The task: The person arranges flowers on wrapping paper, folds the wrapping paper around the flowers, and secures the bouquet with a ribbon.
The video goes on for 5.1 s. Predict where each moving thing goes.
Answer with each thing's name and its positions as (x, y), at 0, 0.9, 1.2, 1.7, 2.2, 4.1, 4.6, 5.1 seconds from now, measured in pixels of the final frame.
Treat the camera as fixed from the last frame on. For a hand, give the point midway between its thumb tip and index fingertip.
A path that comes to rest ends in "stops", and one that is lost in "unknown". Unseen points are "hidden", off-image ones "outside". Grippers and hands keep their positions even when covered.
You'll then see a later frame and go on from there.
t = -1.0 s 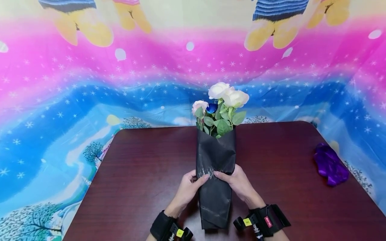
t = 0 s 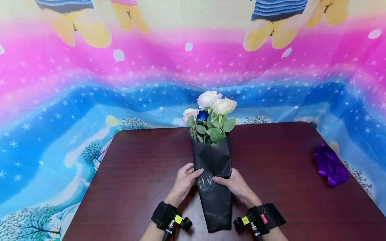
flower bouquet wrapped in black paper: (212, 159) (180, 159) (166, 160) (154, 165) (148, 168) (143, 173) stops
left hand: (203, 168) (171, 165) (154, 165) (145, 169) (148, 175) (178, 172) (200, 169) (215, 170)
right hand: (213, 174) (184, 172) (169, 172) (156, 176) (152, 179) (191, 161) (215, 158) (243, 156)

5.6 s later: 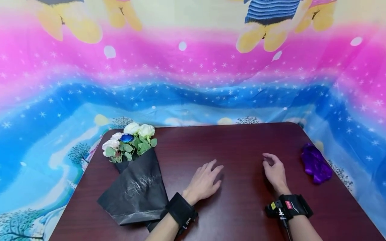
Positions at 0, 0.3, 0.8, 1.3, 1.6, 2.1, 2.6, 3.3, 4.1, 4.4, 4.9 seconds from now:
purple satin ribbon: (316, 163) (316, 163) (316, 163) (311, 157) (310, 157) (309, 158) (304, 164) (280, 151) (228, 158) (215, 165) (209, 177)
left hand: (222, 173) (229, 172) (245, 168) (253, 173) (251, 172) (247, 171) (241, 171) (212, 160) (192, 158) (186, 161) (186, 168)
right hand: (264, 157) (277, 158) (300, 158) (310, 157) (309, 155) (308, 156) (307, 161) (280, 143) (226, 151) (214, 160) (205, 172)

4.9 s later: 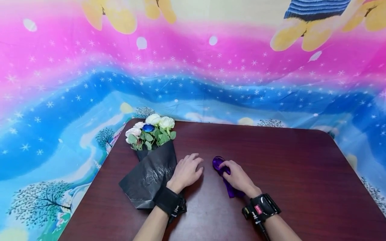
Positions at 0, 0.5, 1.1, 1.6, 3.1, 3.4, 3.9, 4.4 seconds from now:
purple satin ribbon: (226, 177) (227, 178) (227, 178) (227, 178) (230, 175) (223, 170) (195, 159) (204, 145)
left hand: (203, 165) (204, 165) (210, 165) (210, 166) (218, 153) (199, 148) (175, 141) (151, 137)
right hand: (222, 171) (228, 166) (231, 166) (230, 166) (239, 144) (256, 141) (306, 140) (343, 154)

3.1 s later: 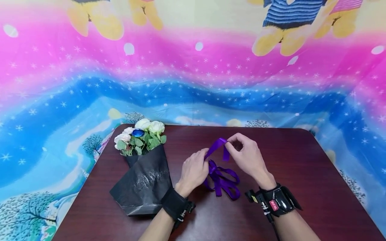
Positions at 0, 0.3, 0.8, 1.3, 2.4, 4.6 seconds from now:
purple satin ribbon: (220, 174) (213, 170) (186, 161) (194, 147) (182, 159) (197, 183)
left hand: (208, 154) (190, 150) (165, 144) (141, 141) (99, 151) (77, 173)
right hand: (227, 143) (242, 140) (288, 137) (322, 148) (356, 174) unknown

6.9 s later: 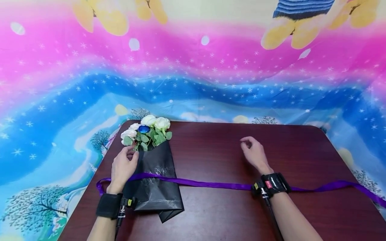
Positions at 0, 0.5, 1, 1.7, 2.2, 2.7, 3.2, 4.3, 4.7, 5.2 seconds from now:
flower bouquet wrapped in black paper: (151, 164) (151, 164) (151, 163) (151, 164) (151, 164) (150, 159) (148, 144) (149, 118) (155, 110) (161, 110)
left hand: (136, 149) (137, 151) (136, 156) (140, 164) (141, 165) (142, 156) (140, 141) (141, 117) (146, 109) (158, 111)
right hand: (243, 142) (207, 144) (184, 152) (168, 163) (164, 164) (159, 157) (159, 142) (164, 119) (170, 115) (180, 113)

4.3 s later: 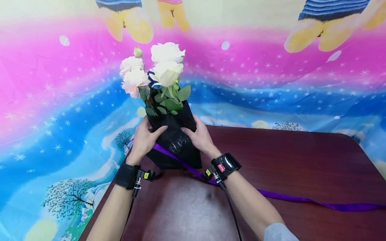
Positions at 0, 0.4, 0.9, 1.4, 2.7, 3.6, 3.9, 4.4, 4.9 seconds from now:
flower bouquet wrapped in black paper: (169, 120) (175, 113) (181, 113) (200, 117) (240, 139) (249, 135) (247, 135) (248, 141) (242, 160)
left hand: (162, 119) (167, 112) (178, 114) (194, 115) (216, 142) (230, 147) (231, 150) (234, 156) (229, 167)
right hand: (183, 122) (189, 118) (199, 116) (215, 120) (241, 140) (250, 136) (250, 136) (252, 143) (245, 157)

